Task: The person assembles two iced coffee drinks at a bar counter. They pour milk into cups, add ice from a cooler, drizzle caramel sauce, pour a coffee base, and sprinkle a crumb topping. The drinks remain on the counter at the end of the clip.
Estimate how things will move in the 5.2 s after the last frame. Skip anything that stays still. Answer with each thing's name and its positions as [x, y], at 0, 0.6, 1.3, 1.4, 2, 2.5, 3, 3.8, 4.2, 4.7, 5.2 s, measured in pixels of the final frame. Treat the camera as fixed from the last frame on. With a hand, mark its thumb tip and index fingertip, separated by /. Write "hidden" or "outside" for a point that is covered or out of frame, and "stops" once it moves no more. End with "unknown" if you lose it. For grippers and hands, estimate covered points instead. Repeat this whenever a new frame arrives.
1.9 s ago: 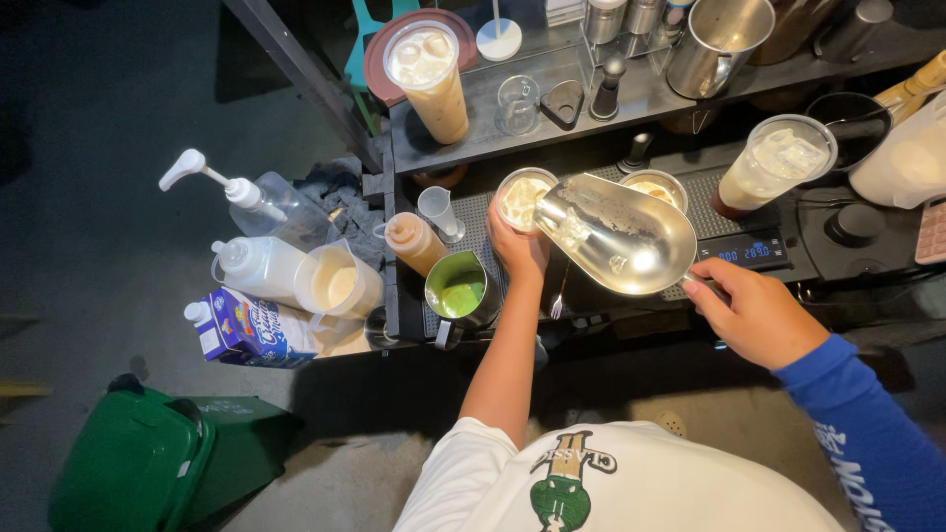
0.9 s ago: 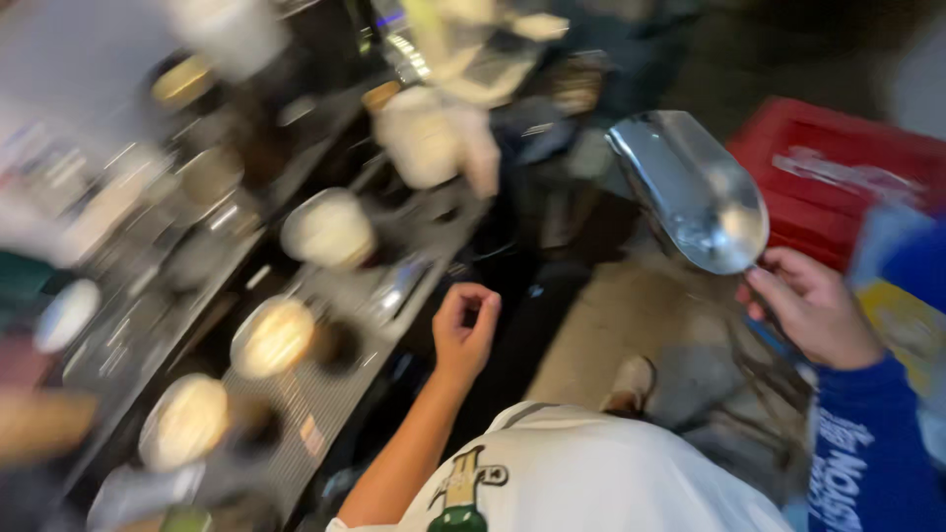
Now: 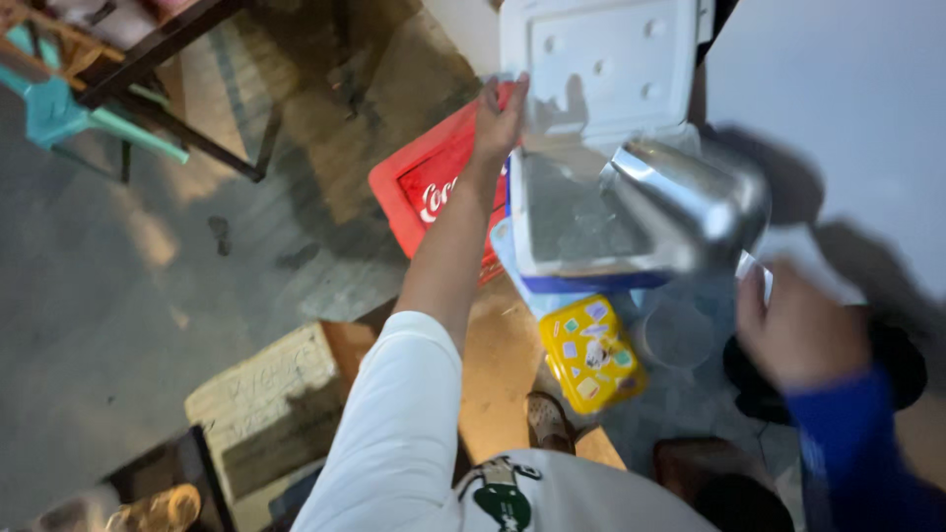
metal ice scoop: [687, 199] [589, 339] hidden hidden hidden hidden hidden hidden hidden hidden hidden
white cooler lid: [599, 62] [630, 195] hidden hidden hidden hidden hidden hidden hidden hidden hidden
left hand: [532, 56]/[506, 63] [458, 128]/[513, 137] outside outside outside outside outside outside outside outside outside
right hand: [748, 290]/[766, 296] [623, 397]/[633, 382] [527, 381]/[533, 343] [443, 442]/[438, 398] outside outside unknown

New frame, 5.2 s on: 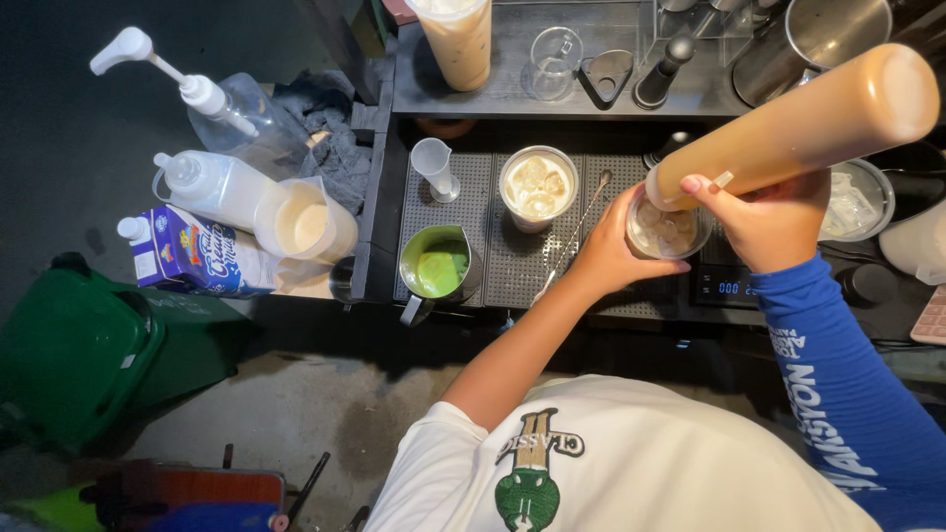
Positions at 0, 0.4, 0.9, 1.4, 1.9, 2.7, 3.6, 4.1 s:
caramel sauce squeeze bottle: [791, 130] [784, 132] [757, 153] [786, 145] [761, 118] [740, 160] [771, 125] [741, 135]
right hand: [689, 183]/[723, 161] [688, 171]/[717, 162] [678, 191]/[707, 167] [713, 196]/[770, 137] [685, 165]/[742, 113] [677, 209]/[699, 168] [696, 172]/[742, 121] [668, 180]/[696, 143]

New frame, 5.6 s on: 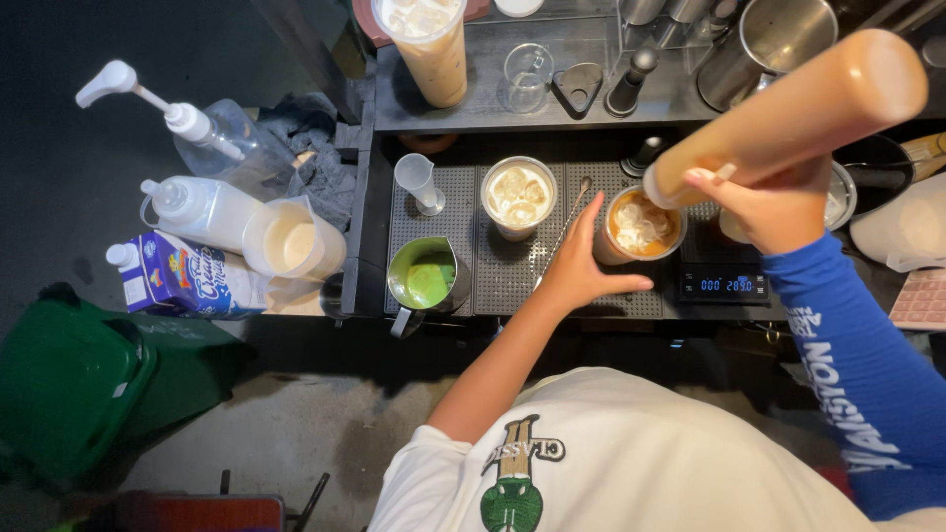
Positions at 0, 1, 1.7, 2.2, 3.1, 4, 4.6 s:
caramel sauce squeeze bottle: [783, 121] [553, 83] [566, 105] [542, 82] [556, 112] [538, 84] [542, 117]
left hand: [642, 288]/[596, 198] [563, 207]/[495, 172] [567, 209]/[499, 169] stops
right hand: [693, 179]/[722, 158] [502, 139]/[536, 82] [529, 170]/[545, 109] [517, 139]/[528, 87] [520, 177]/[529, 130] [506, 144]/[512, 94] [512, 179]/[518, 133]

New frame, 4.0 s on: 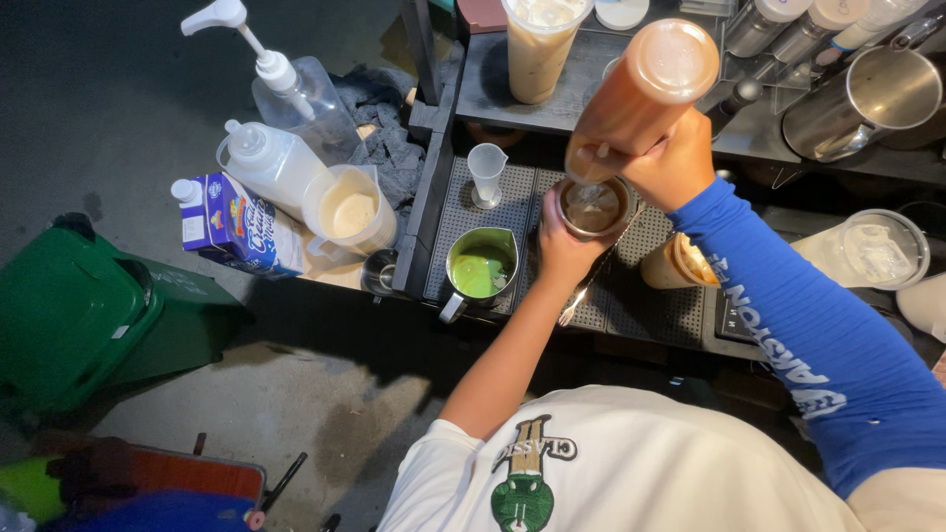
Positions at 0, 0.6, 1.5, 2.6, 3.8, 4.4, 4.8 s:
caramel sauce squeeze bottle: [639, 100] [638, 133] [653, 96] [763, 114] [480, 178] [442, 190] [455, 196]
left hand: [627, 224]/[567, 178] [627, 227]/[568, 176] [623, 225]/[568, 179] [623, 269]/[529, 210] [510, 203]/[487, 142] [466, 214]/[413, 152] [505, 235]/[459, 200]
right hand: [592, 153]/[609, 105] [594, 187]/[607, 144] [621, 153]/[637, 97] [702, 145]/[715, 120] [523, 180]/[488, 153] [848, 294]/[855, 274] outside/[922, 322]

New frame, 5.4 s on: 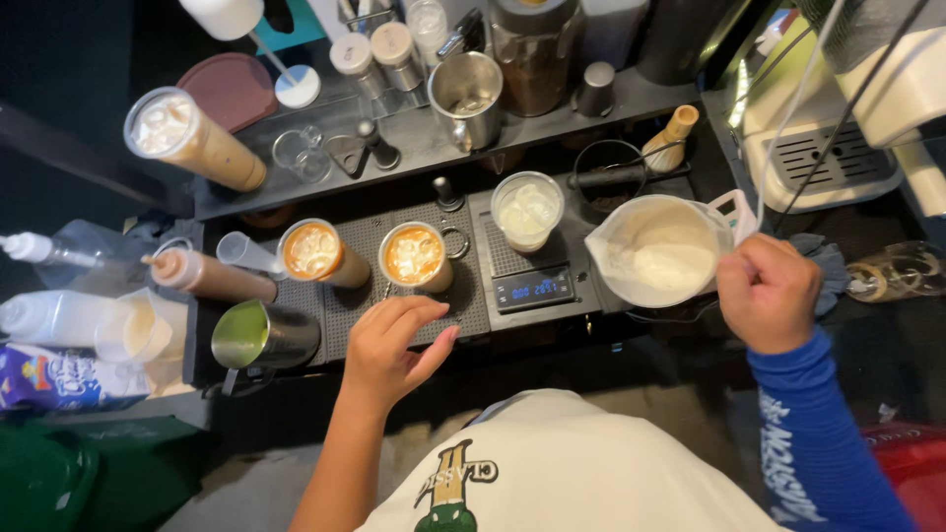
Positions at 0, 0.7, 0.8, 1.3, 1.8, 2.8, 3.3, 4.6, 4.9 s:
plastic cup of iced coffee: [321, 254] [321, 254] [321, 254] [321, 254] [321, 254] [321, 254] [321, 254] [340, 250] [341, 263]
large plastic pitcher of cream: [661, 251] [496, 234] [480, 234] [470, 236] [464, 225] [499, 252] [537, 281] [346, 188] [340, 200]
left hand: [452, 329]/[439, 311] [451, 299]/[401, 241] [456, 293]/[411, 226] [473, 284]/[424, 232] [472, 290]/[423, 239] [475, 288]/[418, 238] [462, 284]/[428, 230] [385, 253]/[325, 228] [385, 269]/[325, 241]
right hand: [733, 254]/[745, 276] [486, 205]/[517, 227] [465, 207]/[495, 228] [439, 214]/[465, 228] [427, 205]/[455, 217] [487, 230]/[511, 250] [559, 271]/[572, 299] [309, 207]/[322, 207] [306, 229]/[317, 227]

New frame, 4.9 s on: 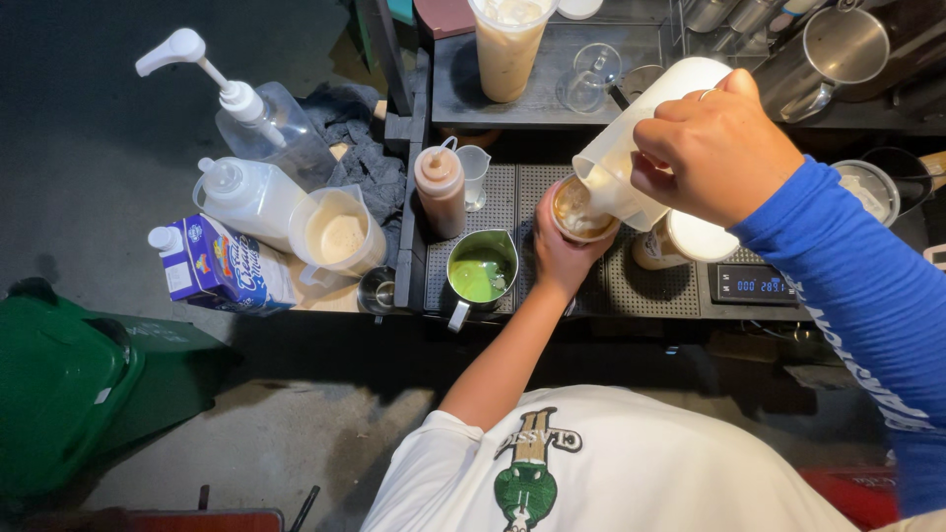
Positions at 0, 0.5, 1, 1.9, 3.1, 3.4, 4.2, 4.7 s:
plastic cup of iced coffee: [582, 211] [581, 216] [582, 222] [580, 224] [577, 231] stops
large plastic pitcher of cream: [650, 143] [639, 129] [636, 140] [628, 145] [582, 123] [583, 123] [599, 131] [604, 137]
long metal bar spoon: [617, 236] [617, 236] [617, 236] [617, 236] [617, 236] [607, 238] [646, 269] [615, 240]
left hand: [619, 229]/[557, 183] [613, 237]/[555, 186] [618, 237]/[553, 188] [616, 237]/[556, 178] [562, 87]/[563, 76] [561, 82]/[569, 80] [581, 89]/[586, 91] [590, 97]/[587, 88]
right hand: [640, 168]/[675, 170] [617, 162]/[639, 155] [615, 214]/[631, 198] [622, 230]/[636, 209] [592, 281]/[602, 280] [571, 274]/[586, 276] [635, 272]/[647, 267] [609, 271]/[614, 265]

